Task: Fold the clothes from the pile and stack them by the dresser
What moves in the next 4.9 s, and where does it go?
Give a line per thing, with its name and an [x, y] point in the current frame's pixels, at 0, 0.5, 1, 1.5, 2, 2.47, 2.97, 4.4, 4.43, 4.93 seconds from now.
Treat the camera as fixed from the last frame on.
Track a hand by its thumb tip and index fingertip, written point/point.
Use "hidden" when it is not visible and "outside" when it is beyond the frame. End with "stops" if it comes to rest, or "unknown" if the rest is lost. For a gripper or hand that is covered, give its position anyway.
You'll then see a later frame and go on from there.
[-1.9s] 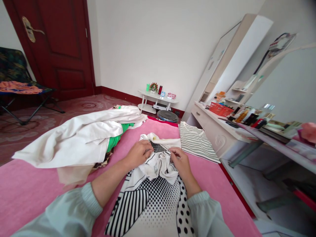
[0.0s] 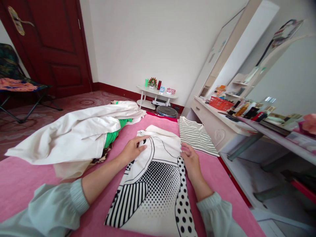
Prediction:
black-and-white graphic print shirt: [156, 182] [155, 180] [157, 167] [159, 166] [157, 173] [153, 175] [148, 170] stops
left hand: [147, 146]/[150, 136] [146, 143]/[152, 135] [147, 137]/[152, 129] [140, 169]/[141, 149] [124, 199]/[132, 195] [137, 166]/[141, 155] [134, 155]/[137, 149] [154, 137]/[154, 138] [152, 136]/[154, 137] [149, 136]/[147, 132]
right hand: [180, 152]/[182, 143] [175, 154]/[171, 144] [171, 145]/[171, 138] [182, 167]/[180, 161] [189, 212]/[183, 198] [148, 148]/[151, 142] [152, 136]/[153, 135] [157, 133]/[157, 131] [156, 133]/[157, 131] [147, 142]/[146, 130]

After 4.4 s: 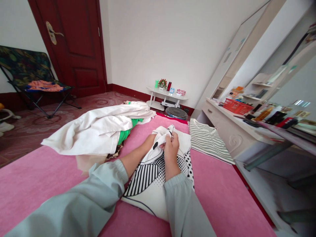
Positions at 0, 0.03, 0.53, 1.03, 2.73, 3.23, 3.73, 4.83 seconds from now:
black-and-white graphic print shirt: [159, 170] [159, 170] [159, 171] [163, 170] [158, 161] [150, 135] [166, 180] [163, 179]
left hand: [164, 138]/[164, 139] [163, 136]/[164, 138] [159, 136]/[158, 132] [171, 151]/[173, 139] [140, 195]/[152, 193] [172, 204]/[199, 216] [142, 174]/[144, 171] [129, 191]/[123, 193]
right hand: [168, 134]/[168, 132] [167, 134]/[167, 132] [157, 142]/[157, 130] [177, 137]/[176, 132] [156, 135]/[158, 133] [181, 121]/[180, 123] unknown

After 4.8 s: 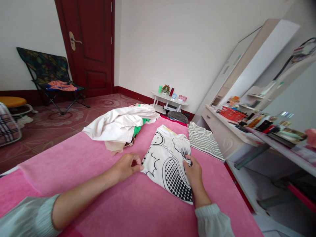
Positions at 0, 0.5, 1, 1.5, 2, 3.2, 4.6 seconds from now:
black-and-white graphic print shirt: [167, 163] [179, 163] [191, 146] [214, 157] [204, 160] [202, 135] [198, 135]
left hand: [144, 166]/[139, 168] [158, 157]/[158, 147] [187, 183]/[191, 187] [174, 145]/[173, 140] [168, 134]/[170, 136] [165, 136]/[165, 135] [165, 138]/[165, 136]
right hand: [185, 161]/[185, 156] [185, 158]/[187, 153] [181, 157]/[181, 153] [184, 164]/[177, 161] [180, 159]/[175, 154] [204, 131]/[205, 133] [210, 140]/[212, 137]

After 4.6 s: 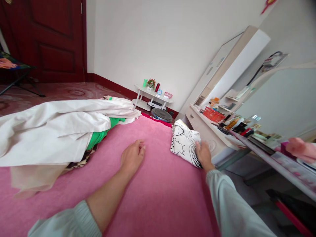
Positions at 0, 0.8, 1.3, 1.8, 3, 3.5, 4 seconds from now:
black-and-white graphic print shirt: [187, 144] [213, 166] stops
plain white long-sleeved top: [55, 130] [55, 130] [55, 130] [76, 123] [117, 229] [114, 234] [133, 182]
left hand: [144, 147]/[144, 143] [144, 148]/[145, 144] [131, 162]/[139, 162] [76, 109]/[71, 97] [126, 171]/[129, 168] [109, 167]/[108, 161] [76, 107]/[79, 106]
right hand: [197, 146]/[198, 142] [166, 163]/[172, 154] [136, 174]/[137, 162] [138, 174]/[136, 165] [155, 167]/[158, 157] [176, 161]/[177, 168] unknown

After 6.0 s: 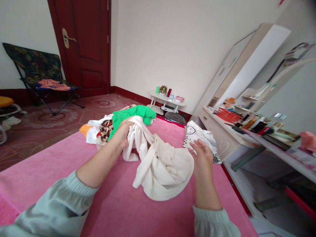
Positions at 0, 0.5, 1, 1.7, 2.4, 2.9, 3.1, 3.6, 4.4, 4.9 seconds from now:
plain white long-sleeved top: hidden [159, 160] [159, 161] [166, 162] [166, 159] [169, 149] [162, 161] [154, 176] [157, 196] [161, 147]
right hand: [193, 143]/[196, 141] [192, 148]/[193, 150] [193, 147]/[196, 143] unknown

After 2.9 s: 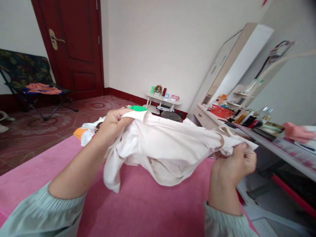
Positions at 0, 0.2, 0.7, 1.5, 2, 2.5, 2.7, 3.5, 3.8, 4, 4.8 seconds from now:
plain white long-sleeved top: [164, 146] [158, 158] [152, 174] [154, 191] [157, 145] [157, 139] [163, 138] [160, 160] [156, 179] [156, 179] [158, 168]
left hand: [135, 119]/[138, 116] [133, 118]/[133, 121] [134, 155]/[136, 148] [137, 142]/[141, 139] [138, 141]/[141, 140] [138, 153]/[149, 149] [144, 156]/[151, 143] unknown
right hand: [242, 143]/[241, 143] [212, 138]/[213, 135] [179, 162]/[182, 159] [200, 150]/[193, 141] [172, 152]/[172, 150] [162, 162]/[158, 161] [192, 157]/[191, 154] [219, 186]/[211, 178] [196, 160]/[191, 157] [184, 162]/[187, 154] [188, 144]/[189, 140]

